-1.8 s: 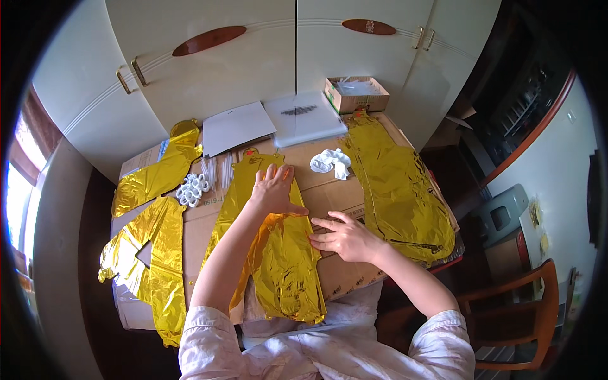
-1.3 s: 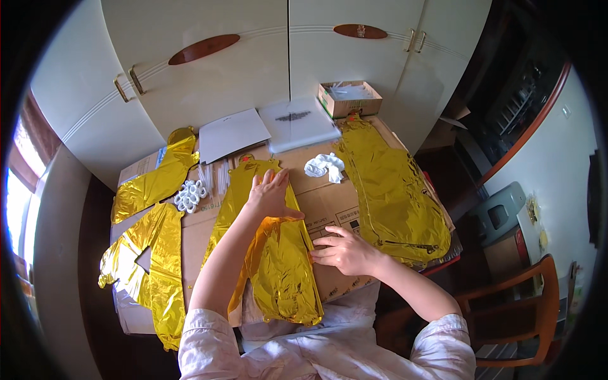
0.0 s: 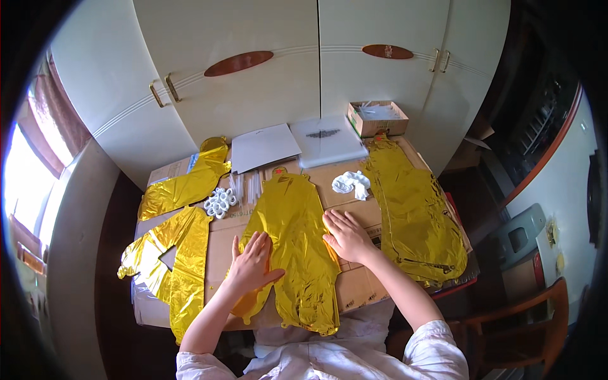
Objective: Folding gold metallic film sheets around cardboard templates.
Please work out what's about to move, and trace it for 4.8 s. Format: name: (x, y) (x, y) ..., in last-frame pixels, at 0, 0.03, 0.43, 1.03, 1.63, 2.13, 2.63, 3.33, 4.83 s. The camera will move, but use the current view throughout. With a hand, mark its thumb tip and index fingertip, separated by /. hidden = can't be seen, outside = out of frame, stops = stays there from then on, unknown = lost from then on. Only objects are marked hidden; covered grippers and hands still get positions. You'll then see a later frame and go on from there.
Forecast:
gold foil letter balloon: (293, 249) (293, 249) (298, 249) (291, 253) (294, 254) (302, 251) (306, 244) (320, 248) (317, 251)
left hand: (282, 273)/(266, 238) (283, 274)/(267, 239) (288, 272)/(274, 239) (246, 296)/(222, 282) (267, 289)/(258, 279) (285, 259)/(276, 247) (286, 237)/(275, 211) (293, 248)/(289, 224) (286, 292)/(281, 252)
right hand: (325, 236)/(327, 214) (324, 236)/(326, 214) (326, 236)/(327, 215) (299, 243)/(296, 223) (290, 242)/(289, 229) (312, 248)/(309, 230) (311, 261)/(301, 255) (333, 264)/(324, 262) (299, 269)/(290, 250)

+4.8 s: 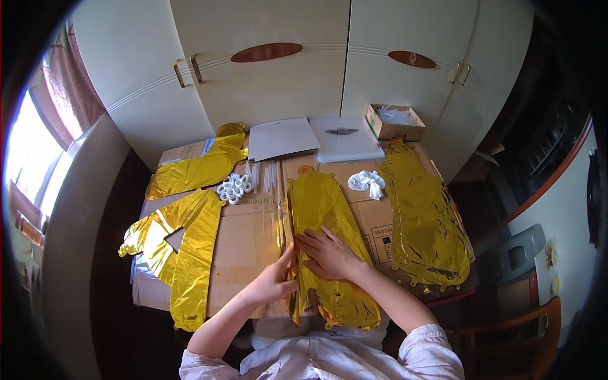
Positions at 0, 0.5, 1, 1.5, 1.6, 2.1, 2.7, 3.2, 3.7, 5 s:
left hand: (295, 283)/(292, 243) (331, 273)/(316, 239) (310, 239)/(305, 212) (312, 239)/(298, 207) (311, 242)/(298, 208) (312, 243)/(297, 203) unknown
right hand: (307, 262)/(300, 242) (333, 254)/(332, 234) (343, 256)/(342, 242) (342, 256)/(339, 254) (342, 257)/(338, 256) (348, 260)/(343, 258) (349, 262)/(345, 261) (352, 264)/(346, 264) (352, 265)/(345, 265) (321, 270)/(307, 257)

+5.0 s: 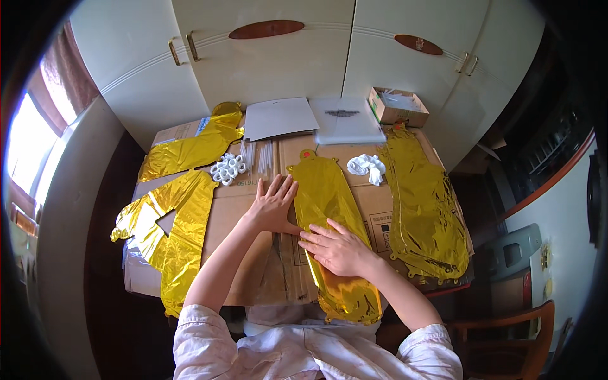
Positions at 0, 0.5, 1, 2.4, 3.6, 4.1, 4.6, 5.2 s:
right hand: (315, 257)/(302, 243) (333, 246)/(336, 221) (332, 250)/(342, 232) (340, 248)/(347, 240) (343, 245)/(343, 240) (343, 246)/(342, 241) (335, 251)/(335, 245) (319, 283)/(307, 268)

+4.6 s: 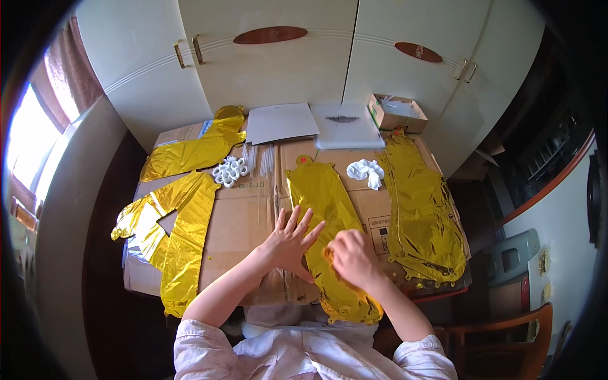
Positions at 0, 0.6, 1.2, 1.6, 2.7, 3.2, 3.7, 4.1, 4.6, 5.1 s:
left hand: (311, 281)/(322, 222) (308, 251)/(300, 200) (294, 215)/(285, 181) (300, 217)/(290, 189) (294, 193)/(283, 165) (311, 248)/(305, 207) unknown
right hand: (335, 253)/(335, 247) (318, 284)/(308, 269) (317, 285)/(306, 271) (318, 285)/(306, 270) (324, 292)/(316, 271) (363, 309)/(357, 311) (352, 307)/(350, 316) (353, 308)/(352, 317) (351, 306)/(350, 315) (352, 307)/(349, 313)

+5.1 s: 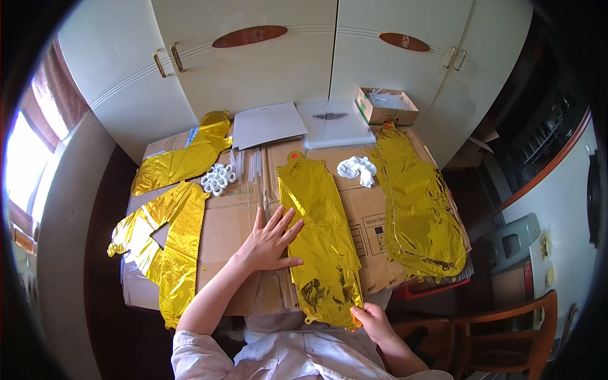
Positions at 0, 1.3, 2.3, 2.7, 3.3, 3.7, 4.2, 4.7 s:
FALL printed card with white back: (269, 124) (269, 121) (303, 192) (317, 204) (225, 238) stops
right hand: (352, 309)/(349, 314) (423, 375)/outside outside outside (332, 235)/(331, 211) (334, 235)/(332, 211) (338, 241)/(331, 222) (334, 243)/(329, 223)

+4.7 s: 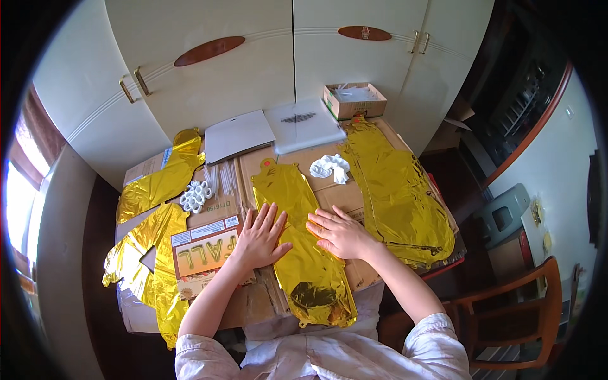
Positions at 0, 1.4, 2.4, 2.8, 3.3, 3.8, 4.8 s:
left hand: (290, 244)/(282, 212) (293, 249)/(283, 211) (316, 239)/(312, 209) (323, 229)/(317, 203) (321, 218)/(310, 192) (321, 207)/(307, 183) (310, 200)/(304, 178)

